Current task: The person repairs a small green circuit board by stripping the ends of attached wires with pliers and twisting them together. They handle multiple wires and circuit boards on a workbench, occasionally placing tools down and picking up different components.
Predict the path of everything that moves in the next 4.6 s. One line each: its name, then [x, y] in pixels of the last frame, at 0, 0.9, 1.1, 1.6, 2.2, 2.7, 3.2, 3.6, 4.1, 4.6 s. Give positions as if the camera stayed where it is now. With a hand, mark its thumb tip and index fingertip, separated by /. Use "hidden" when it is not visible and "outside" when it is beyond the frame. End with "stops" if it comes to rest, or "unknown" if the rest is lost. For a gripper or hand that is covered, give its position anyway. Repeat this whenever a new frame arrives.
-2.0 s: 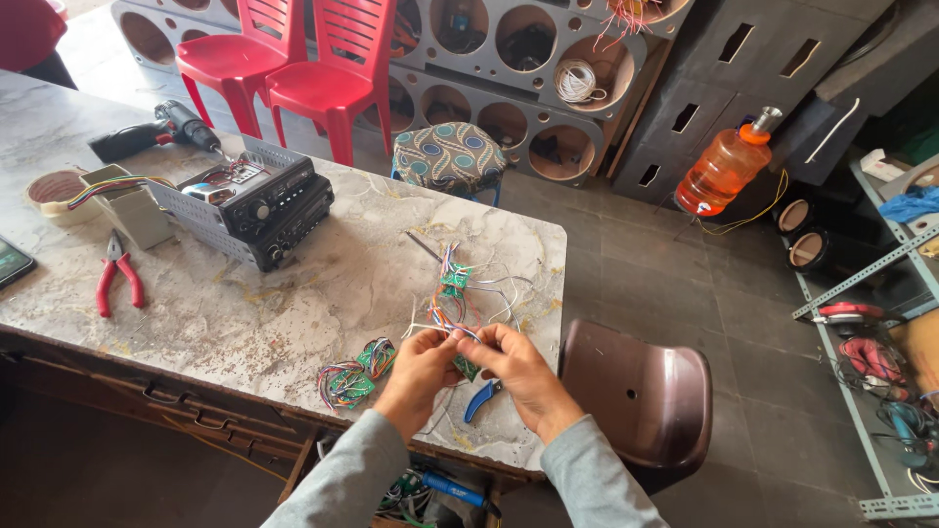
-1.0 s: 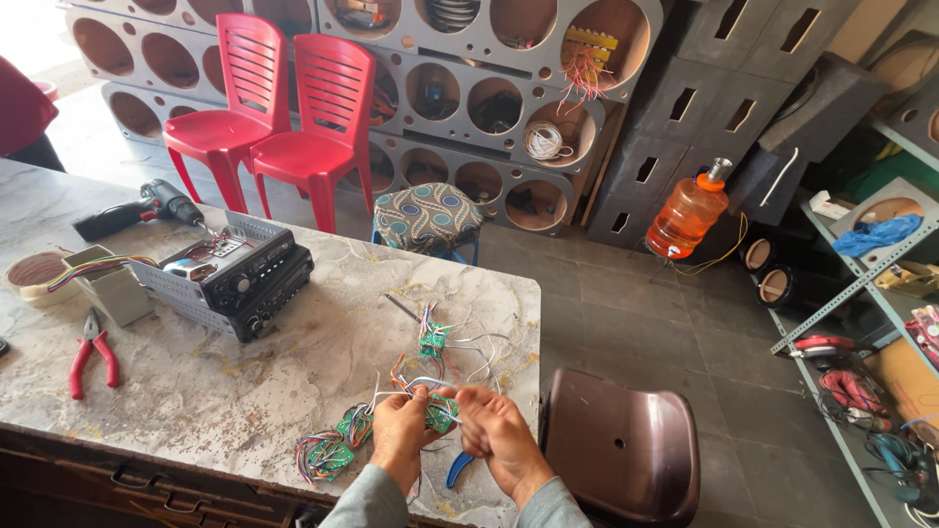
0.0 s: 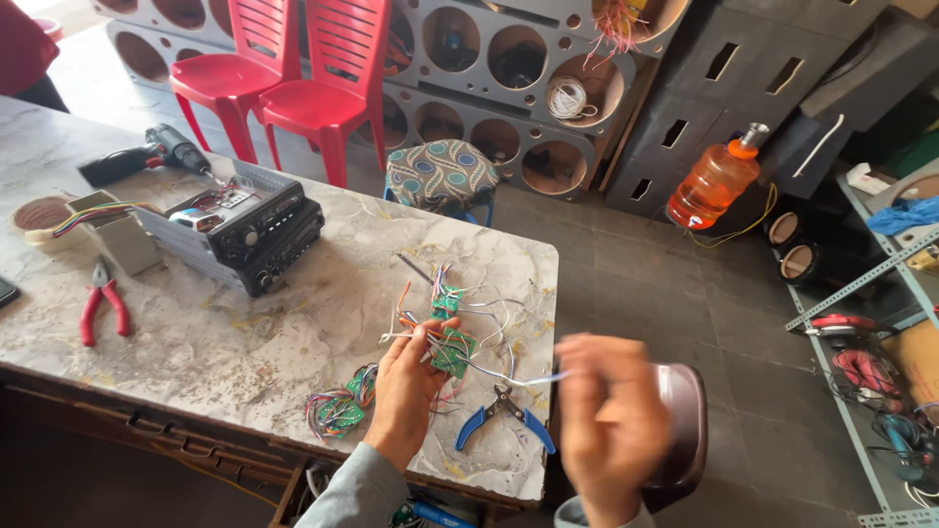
green circuit board with orange, blue and white wires: [450, 352] [453, 363] [447, 356] [446, 338] [464, 344] [472, 349] [458, 375] [470, 404] [465, 397] [473, 404]
left hand: [419, 333]/[439, 325] [435, 341]/[444, 336] [422, 331]/[429, 328] [417, 321]/[423, 314] [445, 323]/[454, 317] [444, 324]/[463, 313] [475, 367]/[477, 356] [489, 411]/[491, 364] [485, 404]/[474, 357] [476, 386]/[477, 364]
right hand: [578, 360]/[577, 350] [475, 347]/[480, 335] [525, 345]/[518, 329] [568, 378]/[559, 367] [610, 341]/[608, 328] [494, 353]/[487, 367] [531, 379]/[527, 366] [494, 392]/[470, 370] [485, 390]/[477, 374] [482, 384]/[486, 384]

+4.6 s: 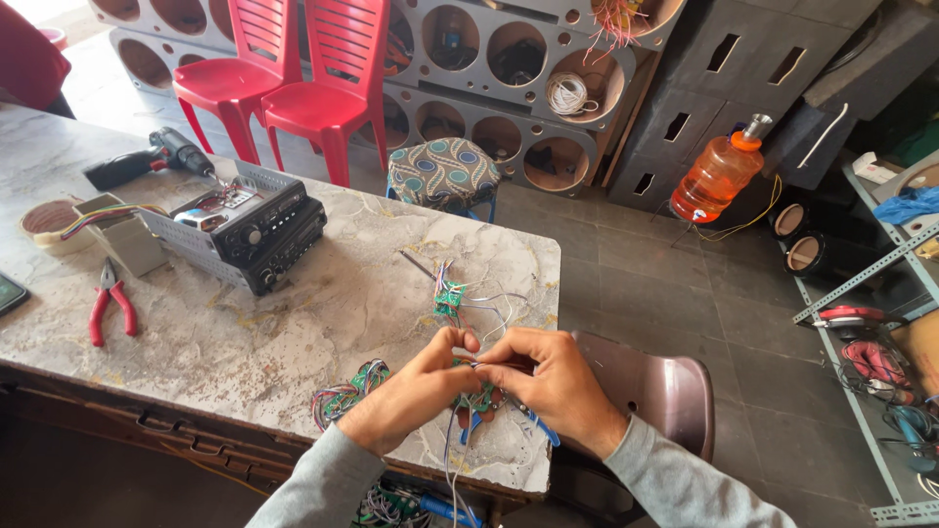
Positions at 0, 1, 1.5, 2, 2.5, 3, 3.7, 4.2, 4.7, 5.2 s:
green circuit board with orange, blue and white wires: [474, 393] [468, 379] [459, 372] [443, 366] [420, 366] [430, 365] [427, 371] [421, 366] [409, 369] [421, 369]
left hand: [477, 375]/[478, 354] [467, 338]/[476, 349] [463, 343]/[473, 353] [453, 340]/[459, 344] [437, 344]/[441, 347] [452, 344]/[454, 345] [425, 338]/[439, 348] [438, 345]/[443, 345] [421, 344]/[428, 344] [434, 346]/[442, 348]
right hand: [483, 373]/[487, 373] [479, 363]/[482, 352] [476, 355]/[472, 347] [471, 351]/[467, 342] [508, 370]/[508, 365] [462, 350]/[454, 339] [466, 354]/[465, 349] [455, 349]/[457, 345] [484, 346]/[478, 344] [470, 370]/[448, 339]

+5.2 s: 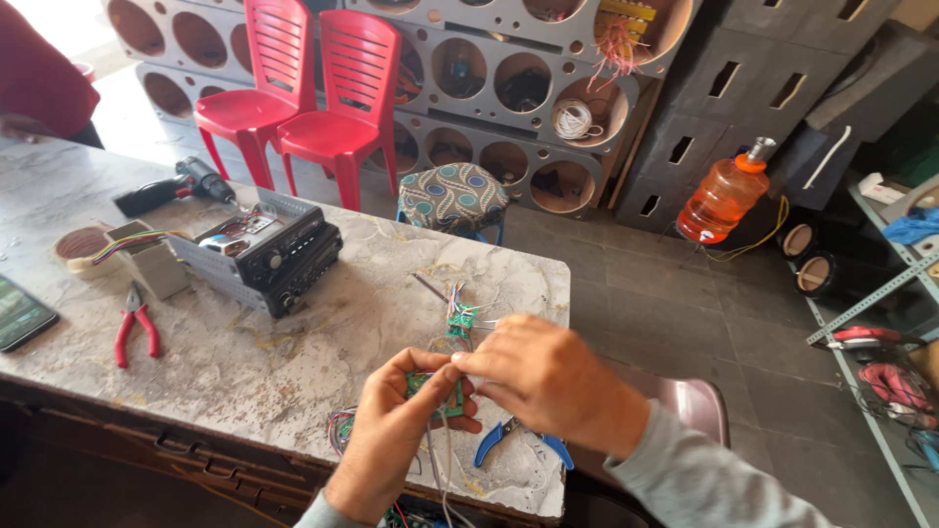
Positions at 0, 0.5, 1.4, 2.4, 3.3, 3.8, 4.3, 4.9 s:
green circuit board with orange, blue and white wires: [436, 393] [446, 413] [426, 451] [389, 451] hidden hidden hidden hidden
left hand: [448, 370]/[456, 373] [444, 377]/[456, 381] [449, 400]/[459, 432] [413, 413]/[419, 438] [452, 442]/[440, 452] [450, 421]/[440, 424] [446, 414]/[434, 420] [445, 398]/[438, 420]
right hand: [483, 395]/[463, 364] [478, 378]/[475, 372] [490, 401]/[490, 391] [530, 384]/[526, 386] [489, 444]/[481, 425] [484, 431]/[477, 406] [497, 417]/[502, 418] [479, 400]/[467, 361]

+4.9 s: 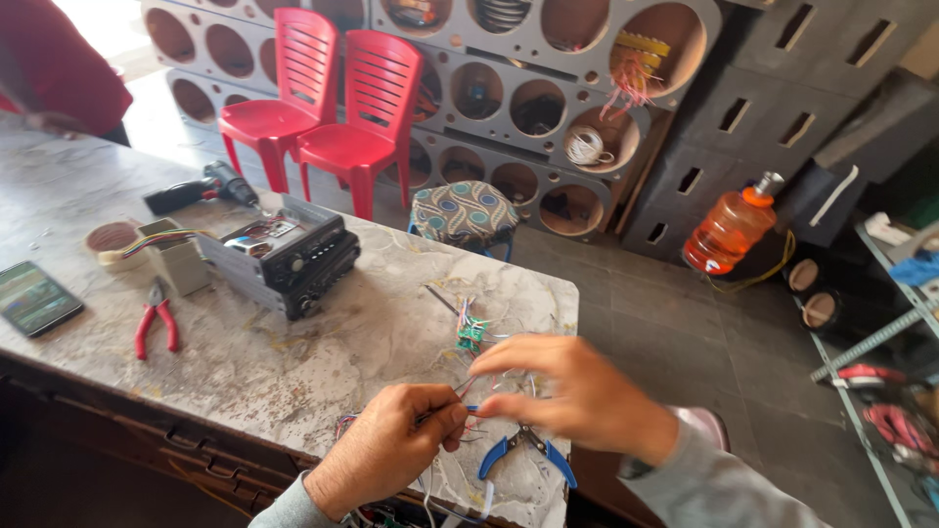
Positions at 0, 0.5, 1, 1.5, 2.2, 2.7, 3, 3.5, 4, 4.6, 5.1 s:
green circuit board with orange, blue and white wires: hidden [408, 481] [403, 463] [364, 475] [397, 466] [429, 411] [446, 382] [455, 378] [439, 374] [459, 385] [474, 386]
left hand: [459, 411]/[451, 433] [455, 417]/[452, 446] [454, 405]/[454, 441] [422, 410]/[414, 444] [434, 396]/[442, 430] [434, 351]/[452, 376] [407, 339]/[431, 349] [417, 354]/[451, 352] [399, 360]/[426, 370] [428, 388]/[441, 372] [449, 389]/[458, 376]
right hand: [494, 414]/[482, 375] [480, 421]/[478, 416] [455, 410]/[457, 405] [496, 381]/[472, 353] [450, 398]/[448, 394] [465, 331]/[452, 283] [443, 399]/[459, 357] [445, 387]/[455, 364] [426, 395]/[430, 370] [436, 402]/[443, 377] [456, 402]/[465, 384]

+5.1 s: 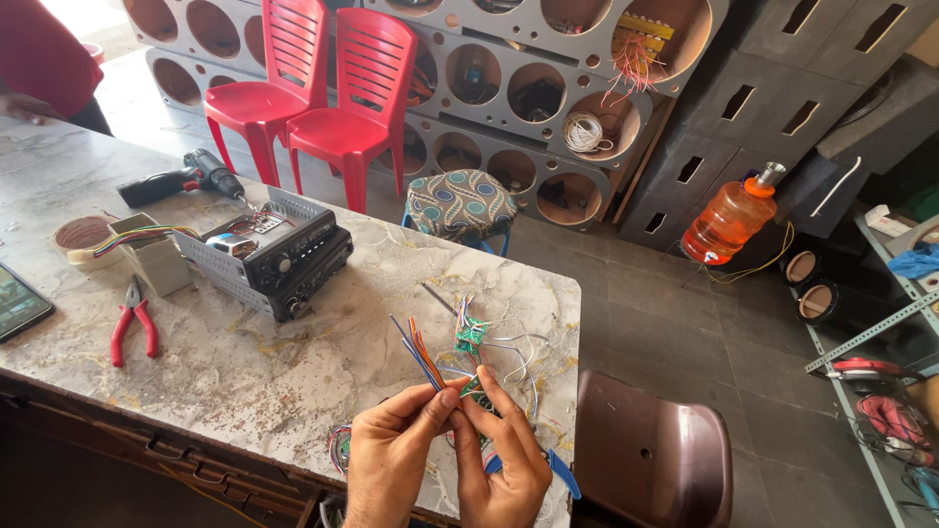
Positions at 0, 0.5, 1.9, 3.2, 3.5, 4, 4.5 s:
green circuit board with orange, blue and white wires: [475, 396] [483, 399] [479, 424] outside outside [450, 494] [469, 516]
left hand: [448, 398]/[459, 383] [455, 409]/[473, 393] [465, 389]/[471, 386] [454, 486]/[451, 483] [445, 487]/[437, 487] [489, 455]/[483, 451] [516, 476]/[512, 473]
right hand: [457, 415]/[467, 396] [468, 418]/[476, 403] [497, 439]/[508, 397] [494, 470]/[483, 460] [491, 477]/[473, 451] [498, 447]/[492, 445] [541, 471]/[532, 465]

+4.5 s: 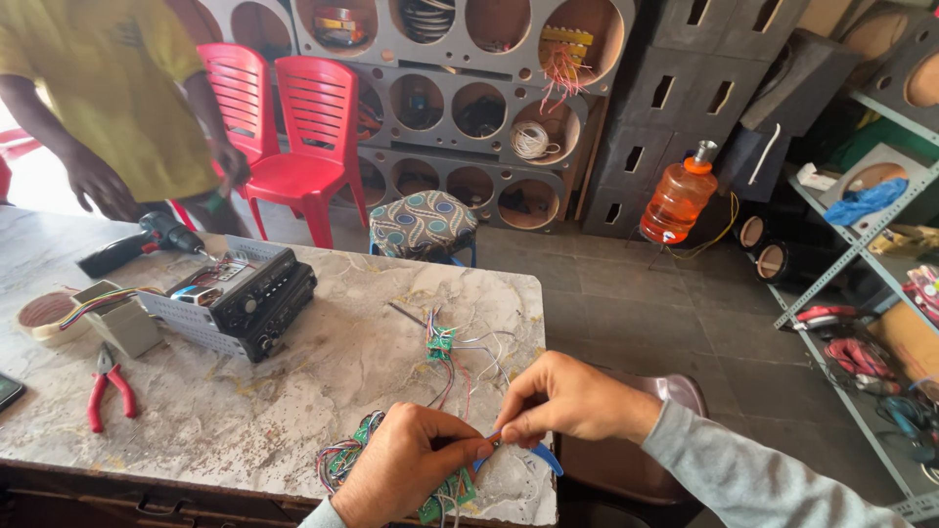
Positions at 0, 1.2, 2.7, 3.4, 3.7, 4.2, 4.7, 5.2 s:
green circuit board with orange, blue and white wires: [446, 494] [413, 467] [349, 493] [406, 485] [422, 479] [451, 485] [470, 501] [466, 500]
left hand: [485, 450]/[482, 450] [455, 418]/[458, 438] [390, 414]/[402, 429] [447, 418]/[455, 431] [461, 410]/[468, 424] [497, 420]/[500, 433] [515, 433]/[521, 447] [515, 437]/[522, 450]
right hand: [505, 441]/[497, 437] [460, 411]/[456, 412] [524, 457]/[534, 422] [519, 452]/[522, 425] [512, 486]/[494, 453] [528, 484]/[505, 431] [546, 494]/[519, 452] [525, 482]/[517, 447]

